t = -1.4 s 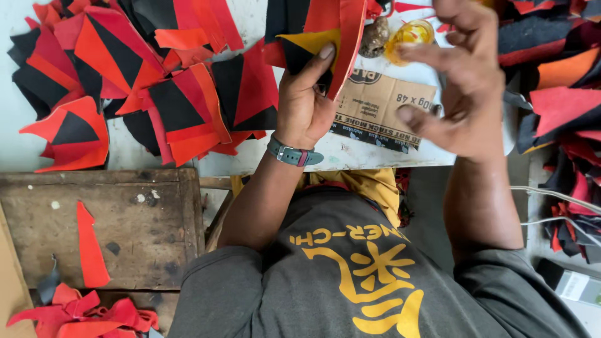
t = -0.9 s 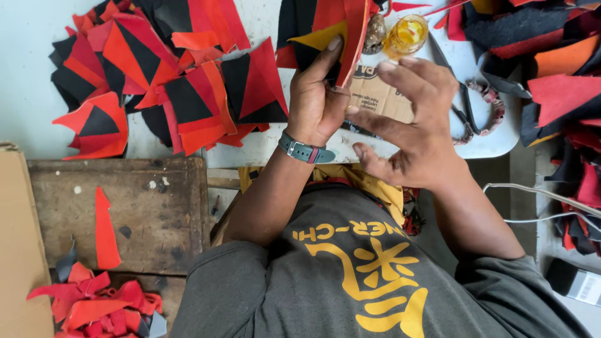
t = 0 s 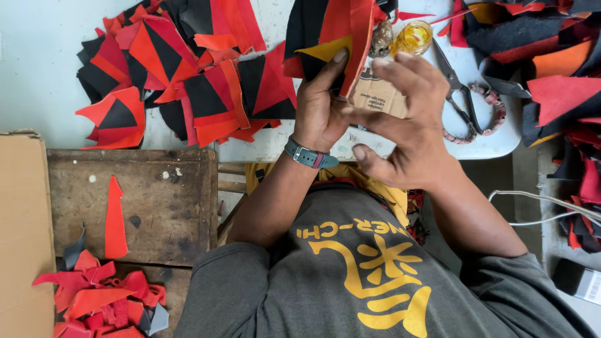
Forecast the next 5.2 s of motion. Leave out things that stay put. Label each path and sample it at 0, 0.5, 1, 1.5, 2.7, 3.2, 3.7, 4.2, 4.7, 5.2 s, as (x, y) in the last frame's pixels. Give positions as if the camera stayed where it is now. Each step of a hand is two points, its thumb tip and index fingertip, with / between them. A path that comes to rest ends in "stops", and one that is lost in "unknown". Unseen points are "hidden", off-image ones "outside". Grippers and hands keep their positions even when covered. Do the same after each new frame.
red and black patchwork panel with yellow triangle: (331, 30) (339, 24) (334, 25) (346, 23) (130, 83) (122, 88) (156, 104) stops
left hand: (337, 56)/(350, 45) (337, 62)/(350, 54) (333, 63)/(347, 58) (334, 78)/(349, 75) (156, 100)/(143, 96) (135, 107)/(122, 109) (158, 116)/(133, 117) (439, 303)/(459, 280) outside unknown
right hand: (358, 145)/(354, 104) (374, 111)/(379, 58) (360, 142)/(358, 94) (383, 110)/(388, 54) (363, 108)/(369, 72) (361, 110)/(365, 73) (355, 117)/(360, 80) (354, 122)/(360, 85) (358, 122)/(363, 85) (351, 111)/(356, 81)

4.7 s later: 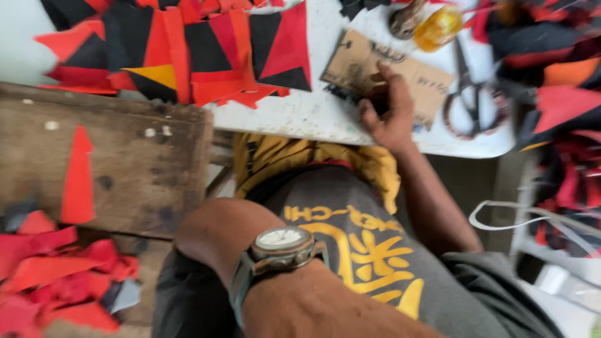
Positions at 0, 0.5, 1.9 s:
right hand: (368, 105)/(381, 66) (365, 93)/(377, 61) (392, 68)/(450, 21)

